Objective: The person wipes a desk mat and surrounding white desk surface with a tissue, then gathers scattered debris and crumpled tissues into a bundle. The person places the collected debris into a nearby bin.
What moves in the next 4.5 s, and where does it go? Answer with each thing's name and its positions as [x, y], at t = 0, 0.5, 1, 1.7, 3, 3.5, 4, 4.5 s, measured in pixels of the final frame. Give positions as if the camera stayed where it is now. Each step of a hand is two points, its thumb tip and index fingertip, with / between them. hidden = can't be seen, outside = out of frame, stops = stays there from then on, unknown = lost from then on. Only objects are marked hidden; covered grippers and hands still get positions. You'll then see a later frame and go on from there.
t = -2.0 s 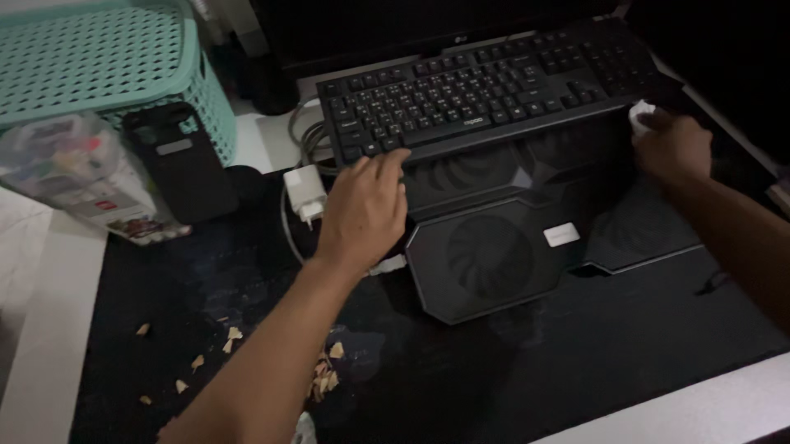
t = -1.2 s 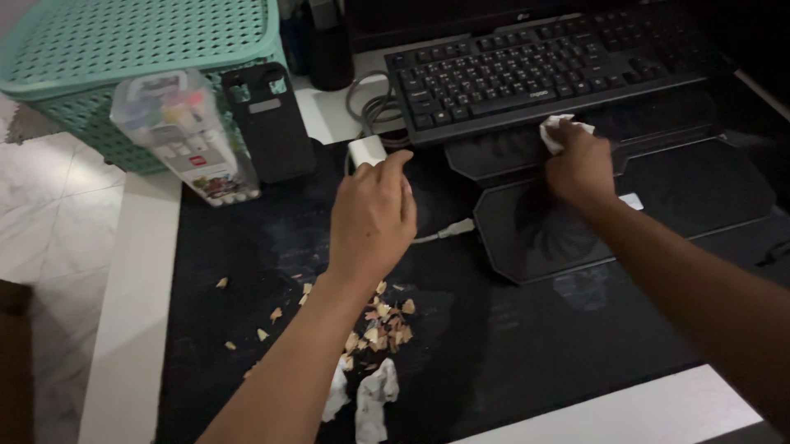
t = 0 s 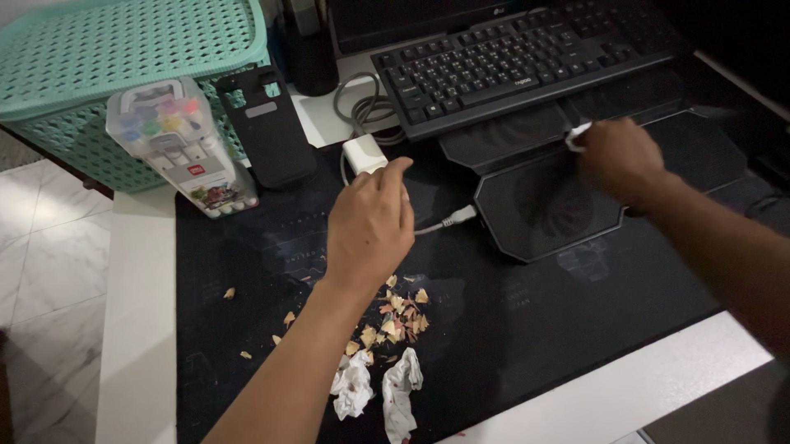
white wiping tissue: [576, 136] [561, 139] [544, 142] [775, 177] [779, 186] [678, 206] [545, 302] [755, 265]
left hand: [402, 189]/[404, 163] [404, 183]/[407, 156] [421, 186]/[414, 189] [488, 186]/[466, 208] [590, 230]/[566, 250] [579, 245]/[561, 266] [566, 253]/[547, 272] [524, 261]/[504, 283]
right hand: [592, 155]/[584, 150] [496, 168]/[505, 176] [566, 152]/[539, 137] outside/[787, 182] outside [685, 239]/[677, 213] [581, 308]/[545, 275] [780, 305]/[759, 256]

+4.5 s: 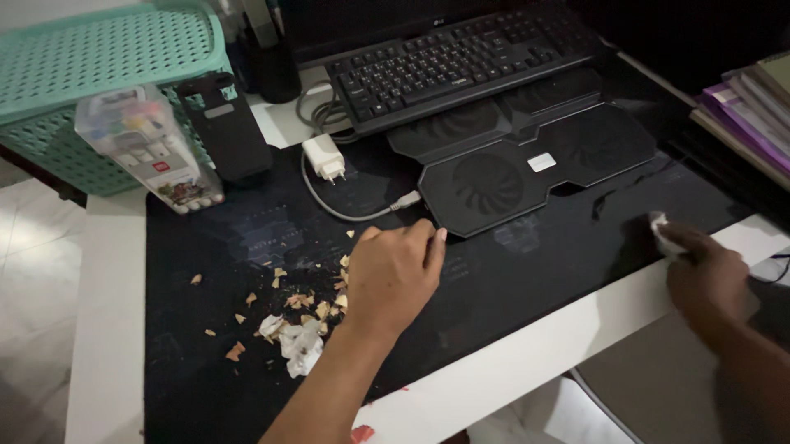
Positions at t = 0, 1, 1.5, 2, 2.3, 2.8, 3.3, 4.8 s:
white wiping tissue: [664, 234] hidden hidden [718, 222] [656, 262] [516, 328] [424, 346] [389, 435]
left hand: [442, 234]/[427, 255] [331, 271]/[320, 286] [389, 243]/[375, 262] [420, 241]/[406, 261] [395, 249]/[382, 268] [313, 272]/[303, 291] [251, 290]/[243, 307] [211, 305]/[206, 326]
right hand: [685, 268]/[667, 227] [625, 286]/[619, 266] [668, 255]/[657, 227] [731, 259]/[717, 229] [688, 300]/[669, 261] [535, 375]/[512, 325] [420, 387]/[420, 337] [373, 443]/[413, 409]

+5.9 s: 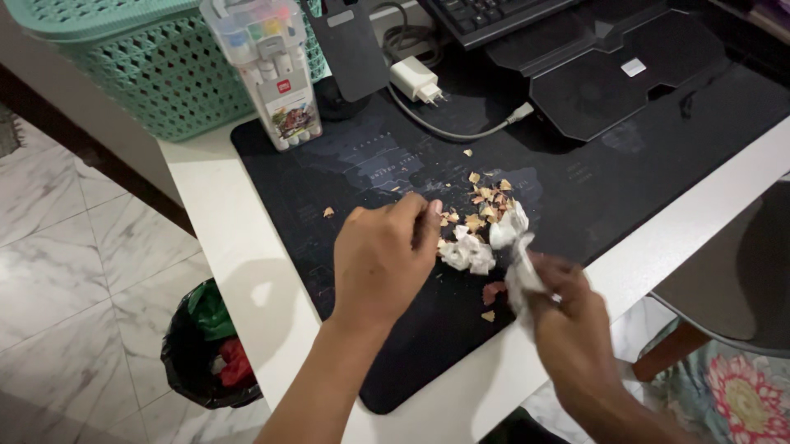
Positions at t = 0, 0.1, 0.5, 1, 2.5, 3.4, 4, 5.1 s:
white wiping tissue: [523, 277] [557, 249] [544, 287] [547, 233] [643, 160] [575, 137] [628, 139] [450, 145]
long crumpled tissue: [509, 226] [462, 213] stops
red pencil shaving: [494, 292] [449, 272] stops
black laptop cooling pad: [617, 54] [617, 54] [617, 54] [617, 54] [617, 54] [617, 54] [617, 54] [653, 21]
left hand: [438, 203]/[422, 229] [439, 207]/[423, 233] [424, 227]/[412, 253] [414, 220]/[401, 243] [405, 207]/[391, 235] [535, 170]/[526, 180] [565, 129]/[561, 140] [584, 88]/[582, 113]
right hand: [537, 297]/[539, 273] [557, 270]/[557, 249] [546, 325]/[558, 281] [562, 250]/[550, 222] [648, 180]/[649, 153] [607, 165]/[575, 136] [656, 168]/[638, 141] [488, 186]/[471, 171]

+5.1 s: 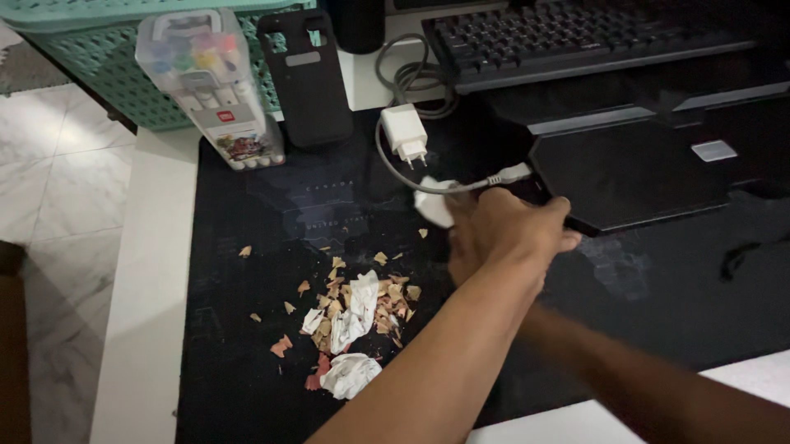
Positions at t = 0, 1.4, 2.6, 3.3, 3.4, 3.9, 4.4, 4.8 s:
white wiping tissue: [434, 201] [382, 232] [386, 231] [431, 214] [423, 198] [392, 131] [390, 160] [388, 187]
black laptop cooling pad: [691, 138] [631, 162] stops
left hand: [559, 202]/[549, 231] [545, 246]/[543, 255] [362, 183]/[370, 195] [420, 116]/[423, 121] [443, 100]/[456, 109] [485, 80]/[500, 84] [483, 80]/[490, 85] [460, 100]/[471, 110]
right hand: [460, 259]/[451, 235] [414, 260]/[390, 224] [424, 254]/[408, 219] [424, 245]/[420, 222] [412, 246]/[407, 226] [394, 182]/[396, 154] [395, 155]/[393, 144] [418, 238]/[410, 222]

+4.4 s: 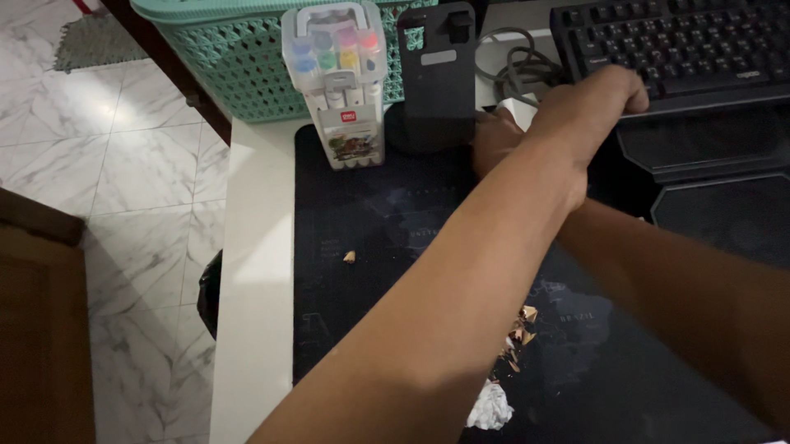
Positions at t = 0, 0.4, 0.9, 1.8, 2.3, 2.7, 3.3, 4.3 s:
white wiping tissue: [485, 170] [485, 199] [487, 242] [353, 223] [304, 203] [265, 154] [269, 144] [257, 312]
left hand: [644, 103]/[627, 105] [605, 121]/[602, 130] [525, 157]/[520, 163] [278, 226]/[299, 200] [259, 225]/[254, 181] [270, 155]/[257, 133] [250, 144]/[250, 134] [224, 338]/[232, 329]
right hand: [478, 161]/[474, 149] [508, 254]/[498, 236] [512, 251]/[481, 230] [399, 238]/[352, 216] [346, 208]/[303, 199] [287, 153]/[257, 144] [289, 143]/[267, 133] [289, 316]/[241, 318]

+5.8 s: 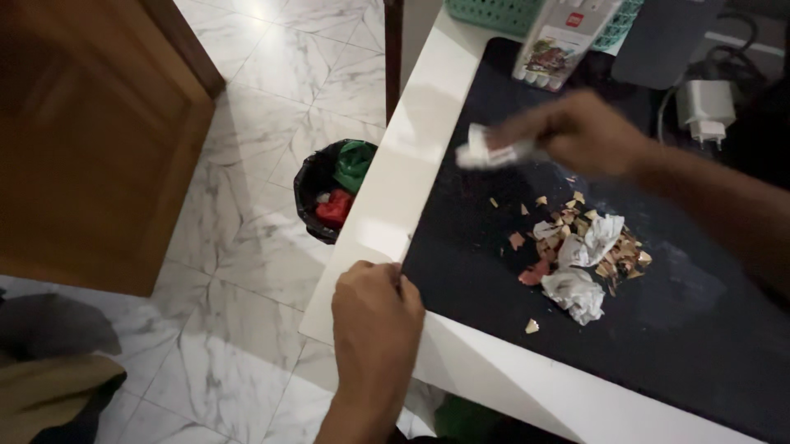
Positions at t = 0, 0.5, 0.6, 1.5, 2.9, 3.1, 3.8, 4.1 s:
white wiping tissue: [488, 148] [494, 198] [528, 224] [657, 167] [357, 210] [408, 262] [423, 174] [427, 264]
pile of pencil shavings: [592, 244] [625, 254] [627, 254] [610, 252] hidden hidden hidden hidden
black desk mat: [660, 259] [675, 256] [676, 256] [687, 308] [712, 282] [721, 289] stops
left hand: [401, 278]/[397, 276] [410, 266]/[407, 264] [416, 264]/[412, 260] [530, 191]/[529, 183] [630, 94]/[641, 89] [631, 93]/[647, 85] [638, 85]/[652, 78] [634, 85]/[644, 85]
right hand: [539, 148]/[489, 141] [552, 199]/[492, 213] [585, 216]/[531, 233] [701, 194]/[681, 139] [412, 252]/[363, 221] [447, 282]/[406, 267] [456, 210]/[420, 168] [449, 302]/[421, 267]

